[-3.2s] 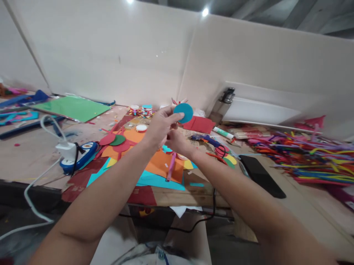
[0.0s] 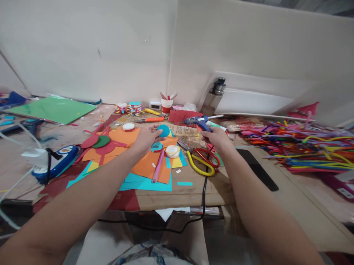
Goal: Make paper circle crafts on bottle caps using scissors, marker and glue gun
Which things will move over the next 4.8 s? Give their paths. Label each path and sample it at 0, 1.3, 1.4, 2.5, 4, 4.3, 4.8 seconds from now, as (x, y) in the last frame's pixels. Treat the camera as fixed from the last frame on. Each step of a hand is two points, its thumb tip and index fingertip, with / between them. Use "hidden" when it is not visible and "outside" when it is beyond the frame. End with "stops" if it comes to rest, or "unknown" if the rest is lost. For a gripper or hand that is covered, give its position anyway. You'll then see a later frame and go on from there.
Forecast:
teal and yellow paper circle: (163, 131) (165, 134) (165, 134) (165, 132) (168, 134) (174, 140) (173, 141)
blue hot glue gun: (198, 122) (191, 126) (191, 126) (193, 127) hidden hidden hidden
left hand: (163, 130)/(163, 127) (167, 131)/(166, 131) (166, 131)/(166, 131) (165, 130)/(165, 129) (170, 133)/(166, 132) (177, 139)/(175, 138) (175, 140)/(175, 139)
right hand: (201, 131)/(202, 131) (187, 134)/(187, 129) (187, 134)/(187, 129) (193, 132)/(195, 134) (179, 137)/(179, 135) (180, 134)/(182, 136) (184, 131)/(187, 132)

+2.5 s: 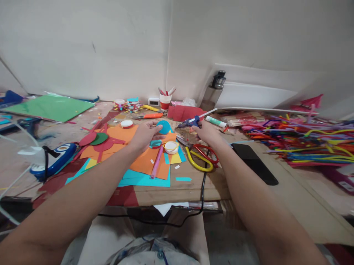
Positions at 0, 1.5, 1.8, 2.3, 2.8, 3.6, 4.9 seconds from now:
teal and yellow paper circle: (163, 127) (166, 130) (172, 136) (172, 137) (169, 136) (172, 139) (171, 138)
left hand: (164, 126)/(163, 124) (168, 129)/(165, 127) (175, 135)/(174, 134) (174, 136)/(174, 135) (172, 134)/(171, 133) (178, 138)/(175, 137) (176, 135)/(173, 137)
right hand: (192, 127)/(194, 129) (177, 132)/(177, 130) (179, 129)/(181, 131) (183, 126)/(186, 127) (180, 131)/(181, 133) (179, 133)/(179, 135) (175, 135)/(176, 136)

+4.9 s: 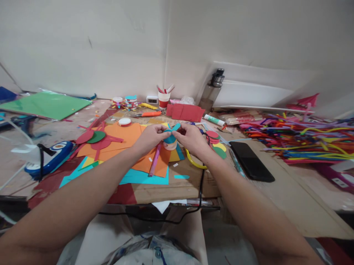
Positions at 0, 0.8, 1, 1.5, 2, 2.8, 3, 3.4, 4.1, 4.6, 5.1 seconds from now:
teal and yellow paper circle: (170, 136) (175, 135) (176, 136) (171, 127) (173, 129) (173, 130) (173, 129) (181, 124) (178, 125) (176, 126) (169, 130)
teal paper strip: (176, 127) (182, 127) (184, 128) (182, 121) (184, 120) (184, 121) (183, 120) (191, 117) (189, 119) (187, 119) (179, 123)
bottle cap with teal paper top: (154, 141) (154, 141) (154, 141) (154, 141) (154, 141) (157, 131) (160, 132) (162, 129) (158, 123) (159, 124) (166, 122)
left hand: (175, 133)/(172, 135) (157, 123)/(155, 123) (161, 124)/(159, 123) (168, 132)/(167, 129) (167, 125)/(163, 129) (152, 126)/(152, 128) (157, 127)/(156, 125) (162, 126)/(160, 123) (157, 122)/(152, 121) (165, 129)/(158, 124) (172, 130)/(170, 121)
right hand: (174, 133)/(174, 134) (179, 132)/(180, 134) (179, 133)/(180, 134) (177, 121)/(181, 127) (175, 125)/(179, 129) (175, 125)/(181, 130) (175, 125)/(181, 127) (183, 120)/(189, 124) (181, 123)/(187, 126) (178, 124)/(186, 127) (172, 130)/(180, 131)

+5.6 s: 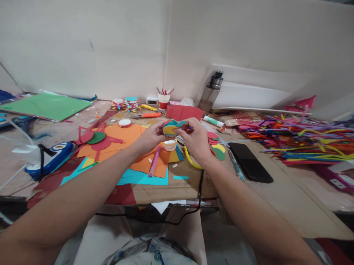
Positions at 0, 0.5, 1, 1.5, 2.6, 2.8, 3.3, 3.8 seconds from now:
bottle cap with teal paper top: (170, 124) (170, 129) (172, 136) (171, 137) (173, 140) (173, 140) (172, 141) hidden
left hand: (175, 138)/(177, 124) (174, 133)/(178, 128) (175, 136)/(178, 131) (174, 133)/(178, 131) (173, 128)/(176, 133) (172, 128)/(176, 132) (172, 130)/(177, 128) (171, 128)/(175, 128)

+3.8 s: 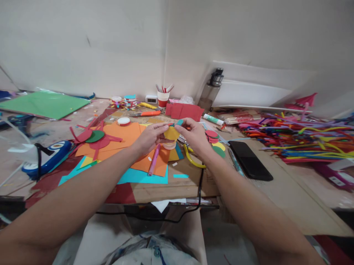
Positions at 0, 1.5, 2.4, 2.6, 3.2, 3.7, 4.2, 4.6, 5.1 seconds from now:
bottle cap with teal paper top: hidden (164, 144) (164, 144) (164, 144) (164, 144) (163, 141) (168, 138) (169, 137) (170, 136)
left hand: (170, 126)/(174, 126) (174, 131)/(169, 134) (174, 129)/(170, 133) (174, 129)/(169, 133) (173, 126)/(170, 131) (160, 137)/(159, 140) (169, 128)/(169, 127) (173, 128)/(172, 129) (174, 134)/(173, 129)

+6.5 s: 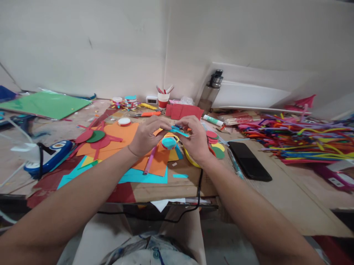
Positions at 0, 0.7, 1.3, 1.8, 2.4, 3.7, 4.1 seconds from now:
teal paper strip: (184, 134) (185, 135) (179, 122) (185, 121) (178, 124) (176, 122) (175, 122)
left hand: (169, 129)/(170, 131) (170, 130)/(170, 132) (175, 133)/(168, 130) (168, 139)/(162, 140) (171, 128)/(165, 129) (175, 133)/(174, 130) (175, 135)/(173, 133)
right hand: (174, 130)/(175, 126) (173, 130)/(175, 133) (175, 128)/(179, 132) (180, 125)/(185, 131) (172, 130)/(179, 134) (174, 131)/(176, 131) (174, 131)/(175, 132)

